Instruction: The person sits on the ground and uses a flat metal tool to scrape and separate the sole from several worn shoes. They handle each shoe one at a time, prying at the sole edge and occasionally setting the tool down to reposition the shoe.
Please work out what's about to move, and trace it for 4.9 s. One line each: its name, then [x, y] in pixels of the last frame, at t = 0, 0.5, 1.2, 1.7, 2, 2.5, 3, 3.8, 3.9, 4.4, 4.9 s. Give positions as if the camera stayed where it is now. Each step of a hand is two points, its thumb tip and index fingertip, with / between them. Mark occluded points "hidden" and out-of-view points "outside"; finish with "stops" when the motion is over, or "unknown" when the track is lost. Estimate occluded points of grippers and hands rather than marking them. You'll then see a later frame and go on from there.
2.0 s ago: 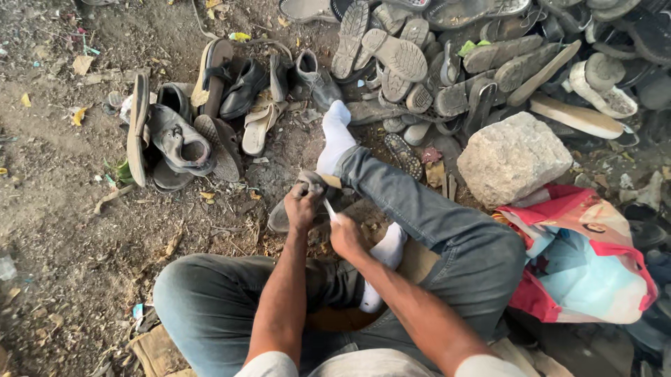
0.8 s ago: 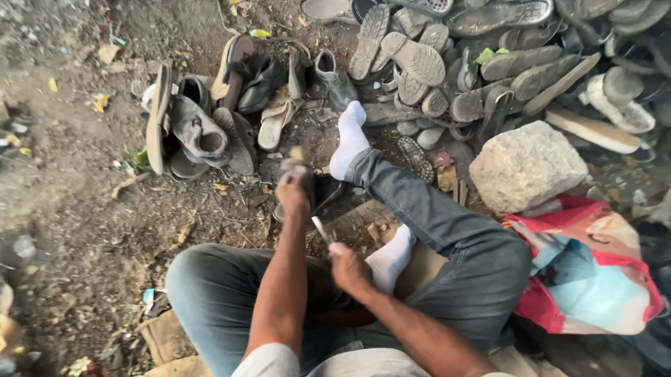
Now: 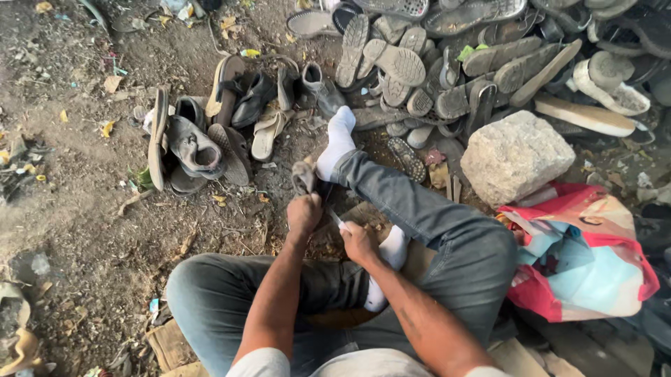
flat metal blade tool: [337, 219] [327, 227] [339, 240] [335, 243] [332, 248] [339, 228] [315, 235] [311, 193] [305, 188] [306, 213] [321, 240]
worn shoe with dark lining and tan heel patch: [309, 183] [304, 178] [319, 187] [323, 188] [325, 191] [312, 193] [295, 207] [291, 204] [289, 205] [284, 223] [285, 240]
left hand: [316, 196]/[313, 203] [299, 186]/[304, 200] [313, 186]/[316, 199] [312, 187]/[311, 199] [310, 188]/[310, 202] [285, 186]/[289, 196] [310, 184]/[301, 179] [297, 187]/[299, 191] [296, 187]/[295, 191] [283, 198]/[280, 204] [279, 225]/[277, 230]
right hand: [340, 225]/[344, 226] [328, 232]/[330, 231] [338, 243]/[341, 242] [331, 252]/[332, 260] [325, 256]/[323, 264] [334, 248]/[333, 249] [328, 247]/[323, 242] [319, 202]/[316, 197] [320, 205]/[316, 201] [321, 228]/[315, 219] [343, 256]/[329, 240]

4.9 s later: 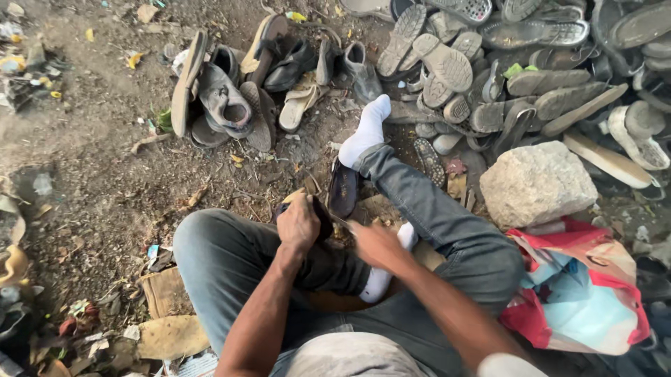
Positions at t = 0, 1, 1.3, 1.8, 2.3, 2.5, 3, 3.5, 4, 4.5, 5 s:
flat metal blade tool: [342, 222] [348, 201] [344, 193] [353, 176] [542, 126] [561, 103] [500, 151] [512, 149] [524, 147] [535, 145] [351, 181]
worn shoe with dark lining and tan heel patch: [307, 215] [299, 194] [311, 186] hidden hidden hidden hidden hidden hidden hidden hidden
detached shoe sole: [343, 188] [343, 188] [343, 188] [333, 187] [486, 114] hidden hidden hidden hidden hidden hidden
dusty grey shoe: [224, 101] [224, 101] [224, 101] [224, 101] [217, 115] [225, 101] [311, 159] [311, 158] [312, 163] [319, 165] [320, 172]
left hand: [305, 199]/[301, 204] [335, 180]/[317, 173] [302, 179]/[294, 177] [106, 222]/[105, 232] [255, 134]/[233, 123] [250, 129]/[237, 121] [314, 199]/[314, 185] [316, 202]/[312, 188] [316, 201]/[314, 193] [318, 200]/[315, 196] [324, 196]/[322, 188]
right hand: [362, 241]/[349, 224] [358, 214]/[356, 212] [358, 211]/[357, 203] [338, 200]/[342, 199] [461, 140]/[467, 144] [464, 111]/[467, 123] [497, 167]/[501, 153] [545, 169]/[546, 174] [520, 161]/[518, 161] [565, 160]/[573, 162] [366, 199]/[368, 193]

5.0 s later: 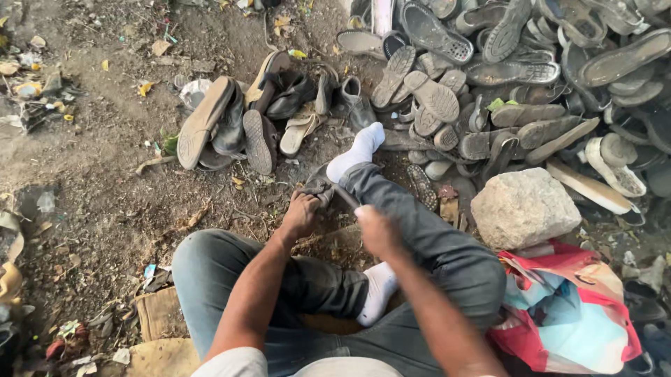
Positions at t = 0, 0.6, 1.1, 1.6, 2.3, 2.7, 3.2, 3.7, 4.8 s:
flat metal blade tool: [348, 199] [333, 216] [331, 222] [350, 207] [350, 212] [350, 215] [354, 246] [339, 204] [339, 224]
dusty grey shoe: [318, 191] [320, 188] [318, 185] [344, 195] [365, 200] [369, 194] [363, 208] [331, 204] [321, 194]
left hand: [320, 214]/[319, 206] [317, 210]/[316, 207] [320, 210]/[320, 201] [354, 212]/[354, 209] [370, 200]/[371, 197] [375, 189]/[375, 188] [351, 216]/[362, 214] [340, 196]/[334, 191] [326, 178]/[326, 181]
right hand: [362, 216]/[363, 211] [342, 230]/[339, 223] [333, 223]/[332, 231] [359, 241]/[358, 233] [343, 233]/[345, 228] [338, 217]/[338, 215] [351, 251]/[348, 253] [336, 206]/[338, 211] [336, 226]/[339, 232]

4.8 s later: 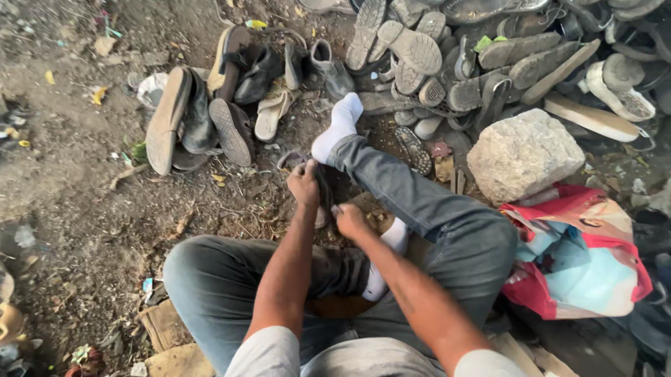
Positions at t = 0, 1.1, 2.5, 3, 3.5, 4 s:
flat metal blade tool: [334, 209] [325, 246] [329, 212] [335, 220] [295, 172] [324, 198]
dusty grey shoe: [309, 183] [317, 189] [301, 187] [288, 193] [281, 190] [283, 188]
left hand: [312, 164]/[314, 168] [330, 210]/[300, 187] [303, 217]/[307, 219] [303, 177]/[297, 177] [293, 178]/[291, 181] [294, 178]/[291, 181]
right hand: [332, 212]/[337, 218] [325, 254]/[331, 256] [333, 228]/[335, 224] [337, 226]/[337, 215] [312, 182]/[303, 173] [323, 200]/[317, 192]

